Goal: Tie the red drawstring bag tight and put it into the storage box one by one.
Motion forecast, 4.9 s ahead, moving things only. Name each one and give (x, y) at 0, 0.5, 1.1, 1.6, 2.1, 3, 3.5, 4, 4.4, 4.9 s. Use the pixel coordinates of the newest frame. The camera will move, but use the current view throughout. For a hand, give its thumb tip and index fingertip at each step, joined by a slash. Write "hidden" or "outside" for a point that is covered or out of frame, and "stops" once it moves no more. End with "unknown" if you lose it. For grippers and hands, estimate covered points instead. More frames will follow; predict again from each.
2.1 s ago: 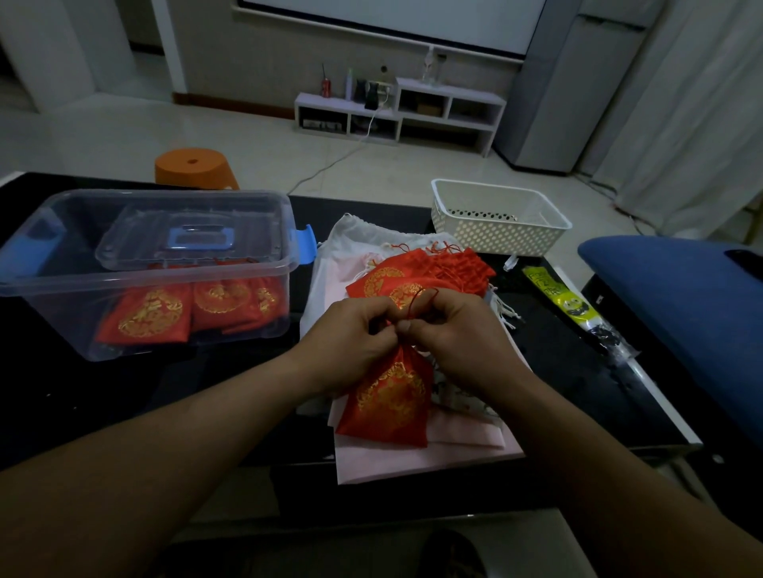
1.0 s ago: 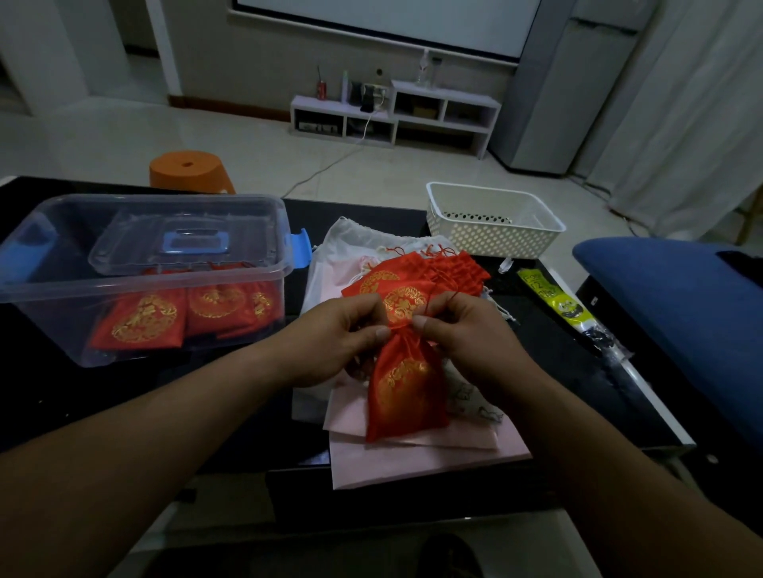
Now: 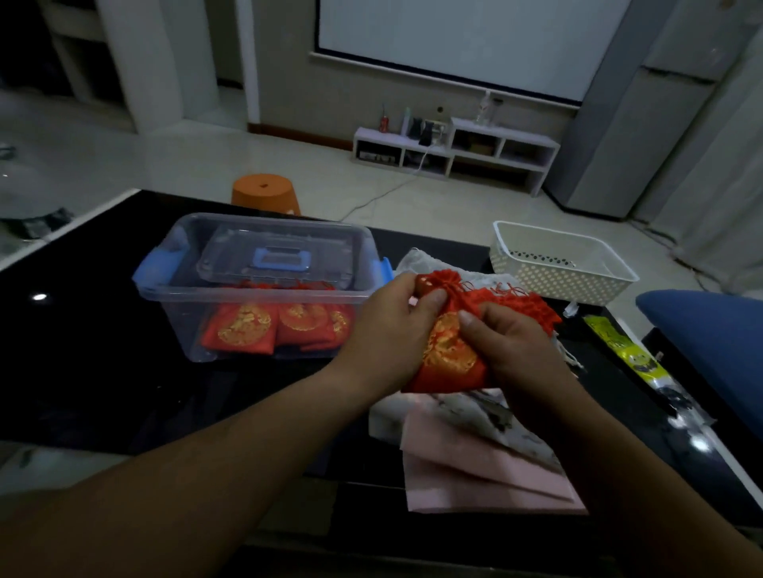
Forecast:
red drawstring bag with gold emblem: (448, 342) (322, 247) (327, 284) (331, 316) stops
red drawstring bag with gold emblem: (507, 305) (507, 305) (507, 305) (503, 337) (509, 350) (473, 393) (479, 391) (477, 393) (481, 394) (467, 402)
left hand: (443, 285)/(442, 292) (302, 220)/(295, 211) (419, 247)/(419, 254) (477, 365)/(465, 335) (481, 335)/(478, 340) (458, 323)/(457, 335) (434, 330)/(443, 337) (433, 310)/(445, 328) (509, 333)/(515, 346) (486, 307)/(499, 327)
right hand: (459, 315)/(448, 327) (337, 220)/(345, 233) (455, 293)/(453, 288) (532, 356)/(535, 362) (534, 336)/(540, 335) (509, 363)/(514, 382) (545, 344)/(563, 377) (543, 340)/(543, 377) (506, 288)/(509, 327) (486, 354)/(478, 350)

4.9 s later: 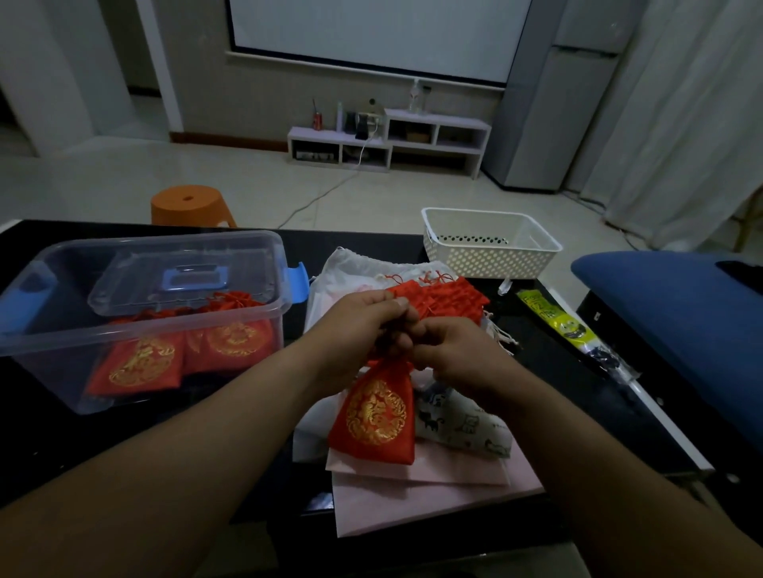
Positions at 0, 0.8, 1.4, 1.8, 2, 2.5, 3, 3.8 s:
red drawstring bag with gold emblem: (377, 411) (415, 411) (380, 404) (372, 427) (365, 428) (394, 412) (400, 409) (398, 423)
left hand: (400, 301)/(416, 321) (372, 312)/(386, 327) (385, 321)/(392, 346) (384, 302)/(398, 323) (383, 298)/(398, 318) (398, 354)/(403, 352) (378, 350)/(368, 370) (395, 354)/(387, 360)
right hand: (408, 351)/(398, 348) (408, 343)/(409, 339) (405, 354)/(408, 354) (393, 364)/(389, 368) (385, 368)/(380, 375) (404, 350)/(400, 356) (421, 347)/(418, 346) (409, 355)/(406, 353)

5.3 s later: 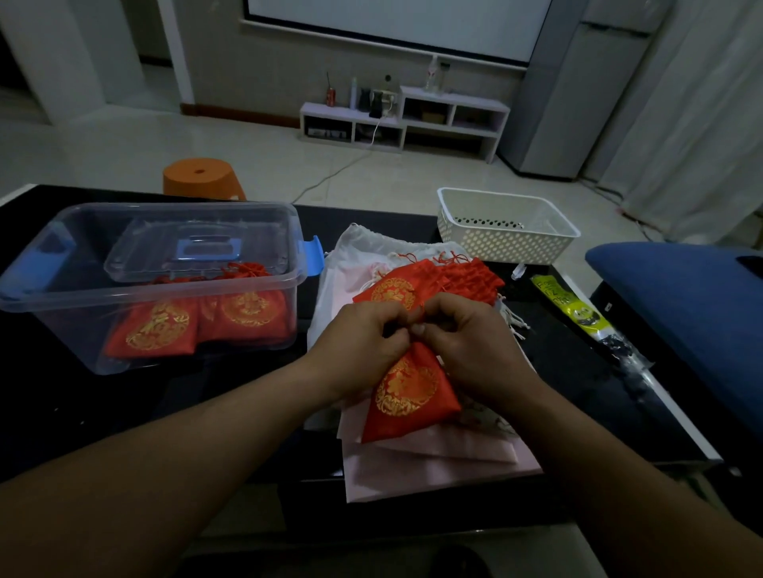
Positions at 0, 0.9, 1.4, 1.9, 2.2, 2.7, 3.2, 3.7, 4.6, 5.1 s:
red drawstring bag with gold emblem: (408, 391) (445, 368) (417, 346) (329, 290) (200, 226) (124, 320) stops
red drawstring bag with gold emblem: (401, 290) (401, 290) (401, 290) (401, 290) (401, 290) (401, 290) (401, 290) (428, 303) (413, 367) (407, 375)
left hand: (406, 332)/(412, 338) (410, 326)/(401, 335) (402, 300)/(407, 307) (299, 229)/(303, 237) (85, 169)/(81, 152) (82, 179)/(96, 178) (336, 218)/(332, 238) (414, 317)/(406, 295) (412, 303)/(400, 286) (409, 322)/(401, 317)
right hand: (416, 329)/(414, 324) (452, 300)/(450, 303) (428, 288)/(422, 303) (340, 257)/(334, 269) (212, 198)/(209, 210) (173, 227)/(186, 247) (349, 242)/(341, 268) (449, 305)/(447, 302) (428, 331)/(416, 333) (426, 309)/(415, 322)

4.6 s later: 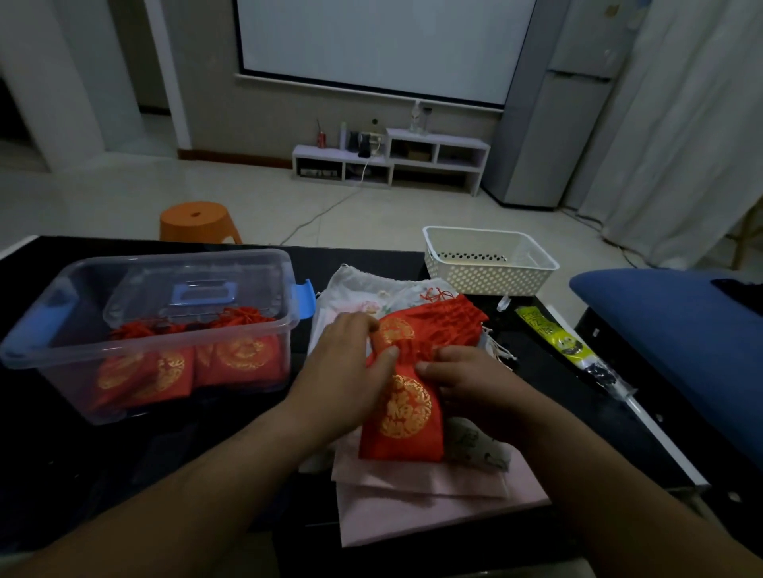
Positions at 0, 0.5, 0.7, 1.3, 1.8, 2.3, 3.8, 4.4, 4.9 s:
red drawstring bag with gold emblem: (403, 405) (398, 413) (412, 411) (424, 415) (411, 418) (412, 425) (397, 434) (379, 454) (376, 451)
left hand: (399, 343)/(387, 327) (397, 360)/(389, 356) (375, 354)/(377, 359) (365, 358)/(356, 381) (355, 350)/(348, 373) (424, 338)/(413, 348) (405, 378)/(389, 383) (426, 330)/(412, 333) (396, 381)/(390, 381)
right hand: (416, 369)/(405, 371) (413, 347)/(404, 360) (424, 338)/(413, 355) (464, 350)/(447, 369) (471, 351)/(454, 366) (432, 323)/(405, 324) (412, 374)/(410, 375) (404, 389)/(399, 395) (404, 379)/(402, 394)

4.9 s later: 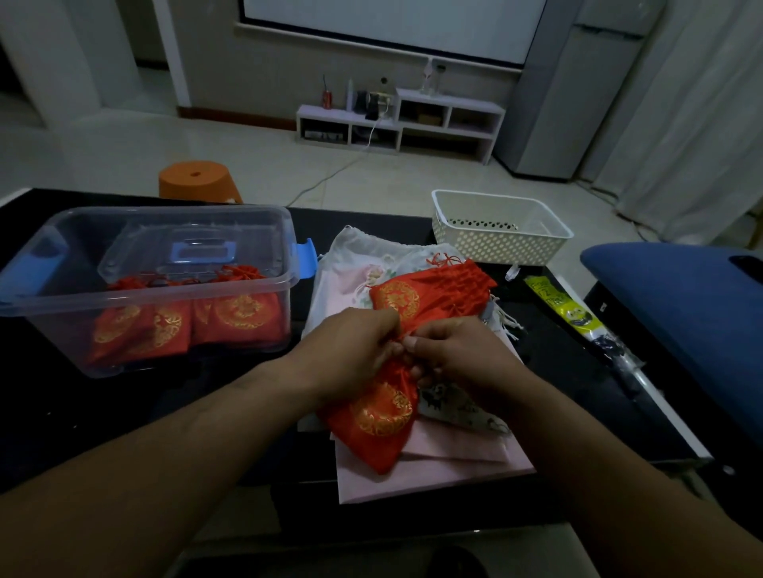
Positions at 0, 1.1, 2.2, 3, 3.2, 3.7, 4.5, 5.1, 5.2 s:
red drawstring bag with gold emblem: (377, 414) (389, 409) (408, 410) (440, 394) (435, 395) (407, 381) (339, 332) (195, 199) (169, 217)
left hand: (400, 344)/(393, 344) (409, 350)/(406, 345) (408, 348)/(414, 352) (402, 359)/(391, 367) (399, 334)/(392, 343) (404, 326)/(409, 347) (322, 286)/(348, 292) (36, 165)/(52, 163) outside/(5, 164)
right hand: (407, 343)/(405, 357) (419, 341)/(417, 339) (415, 345)/(413, 342) (431, 332)/(436, 339) (428, 332)/(434, 340) (416, 328)/(414, 338) (363, 298)/(343, 305) (226, 178)/(215, 180) (200, 204)/(188, 213)

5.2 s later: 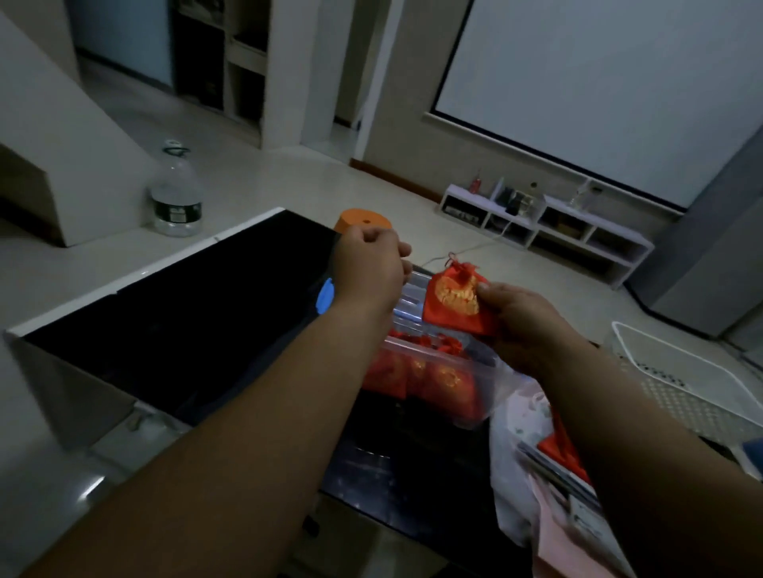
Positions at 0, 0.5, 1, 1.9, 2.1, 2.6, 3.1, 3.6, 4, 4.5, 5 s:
red drawstring bag with gold emblem: (458, 298) (440, 332) (424, 364) stops
red drawstring bag with gold emblem: (565, 439) (565, 439) (565, 439) (597, 438) (606, 448) (603, 493) (602, 500) (577, 528) (577, 529) (586, 515) (590, 535)
left hand: (385, 237)/(392, 236) (478, 268)/(487, 277) (611, 474)/(601, 464) (604, 472)/(593, 464) (637, 437)/(623, 421) (656, 434)/(644, 457) (635, 439)/(644, 466) (595, 470)/(587, 473) (575, 448)/(546, 462) (560, 432)/(576, 447) (600, 406)/(603, 432)
right hand: (475, 292)/(464, 296) (554, 339)/(554, 338) (637, 461)/(640, 479) (647, 459)/(646, 479) (678, 451)/(672, 459) (695, 491)/(639, 472) (689, 478)/(692, 486) (669, 514)/(651, 503) (669, 496)/(671, 515) (720, 486)/(732, 496) (706, 472)/(688, 495)

